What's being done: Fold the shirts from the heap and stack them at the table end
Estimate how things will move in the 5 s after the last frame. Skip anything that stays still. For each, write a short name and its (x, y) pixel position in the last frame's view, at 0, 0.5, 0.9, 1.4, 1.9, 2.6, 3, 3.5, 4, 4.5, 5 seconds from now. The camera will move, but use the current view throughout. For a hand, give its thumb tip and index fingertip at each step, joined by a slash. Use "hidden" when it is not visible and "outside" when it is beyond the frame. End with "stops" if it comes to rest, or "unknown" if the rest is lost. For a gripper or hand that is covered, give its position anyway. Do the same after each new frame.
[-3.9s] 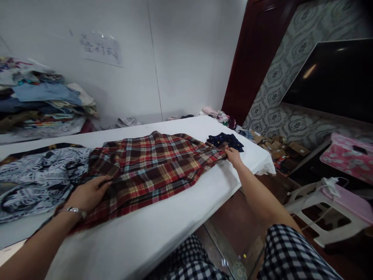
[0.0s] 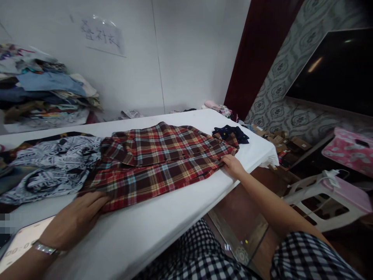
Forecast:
red and brown plaid shirt: (160, 162) (157, 161) (159, 158) (164, 163) (171, 164) (170, 166) (162, 163) (169, 161) (165, 162) (161, 157) (165, 156)
right hand: (225, 164)/(220, 165) (236, 155)/(236, 153) (231, 149)/(233, 145) (210, 152)/(207, 145) (196, 162)/(195, 155) (195, 162)/(194, 155) (197, 157)/(196, 149) (195, 165)/(193, 160) (202, 170)/(196, 168) (203, 151)/(201, 151) (203, 155)/(200, 148)

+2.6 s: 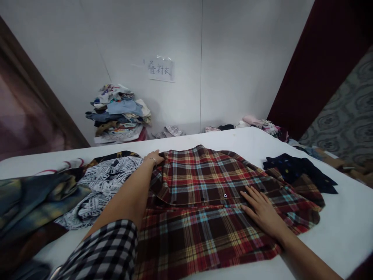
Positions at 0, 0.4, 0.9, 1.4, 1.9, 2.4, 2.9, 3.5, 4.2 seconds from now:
red and brown plaid shirt: (207, 202) (200, 202) (210, 204) (207, 211) (203, 205) (205, 196) (206, 194) (210, 223) (201, 215)
left hand: (164, 159)/(160, 153) (177, 170)/(175, 169) (164, 229)/(165, 225) (145, 260)/(150, 261) (140, 211)/(143, 205) (148, 218)/(150, 200) (130, 232)/(147, 218) (153, 255)/(160, 226) (149, 208)/(144, 206)
right hand: (243, 207)/(239, 194) (248, 205)/(246, 189) (246, 218)/(241, 206) (262, 237)/(250, 226) (266, 206)/(260, 203) (259, 203)/(253, 190) (282, 212)/(268, 206) (256, 239)/(244, 218) (235, 239)/(226, 217)

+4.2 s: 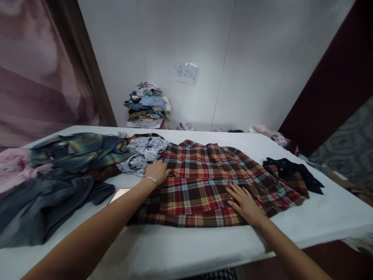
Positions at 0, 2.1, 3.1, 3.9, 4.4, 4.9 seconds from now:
red and brown plaid shirt: (207, 182) (215, 190) (203, 177) (217, 197) (213, 196) (208, 195)
left hand: (172, 169)/(167, 169) (183, 173)/(181, 167) (168, 135)/(169, 134) (159, 196)/(168, 197) (172, 171)/(174, 169) (164, 166)/(160, 169)
right hand: (229, 201)/(225, 189) (276, 166)/(271, 165) (299, 109)/(307, 105) outside (357, 201)/(359, 190) (343, 185)/(347, 173)

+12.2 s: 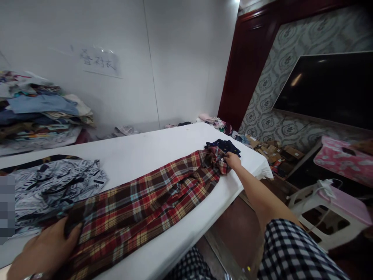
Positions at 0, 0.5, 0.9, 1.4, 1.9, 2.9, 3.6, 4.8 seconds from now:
red and brown plaid shirt: (154, 202) (156, 201) (156, 202) (157, 202) (170, 198) (179, 193) (188, 189) (169, 201)
right hand: (223, 156)/(224, 157) (222, 161)/(230, 155) (226, 162)/(231, 153) (176, 191)/(173, 176) (169, 196)/(168, 183) (142, 216)/(139, 205) (184, 168)/(184, 163) (91, 188)/(94, 182)

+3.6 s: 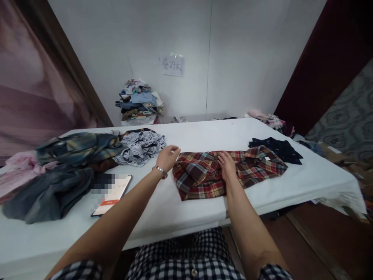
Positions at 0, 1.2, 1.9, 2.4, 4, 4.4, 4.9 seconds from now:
red and brown plaid shirt: (224, 173) (206, 174) (213, 172) (213, 173) (201, 174) (217, 174) (219, 172)
left hand: (180, 150)/(180, 151) (131, 175)/(147, 173) (147, 170)/(148, 167) (142, 173)/(147, 171) (158, 156)/(158, 152) (179, 156)/(175, 155) (186, 168)/(186, 167)
right hand: (223, 153)/(223, 150) (162, 145)/(163, 143) (178, 163)/(177, 162) (172, 164)/(170, 163) (176, 182)/(173, 172) (222, 170)/(223, 161) (187, 181)/(190, 170)

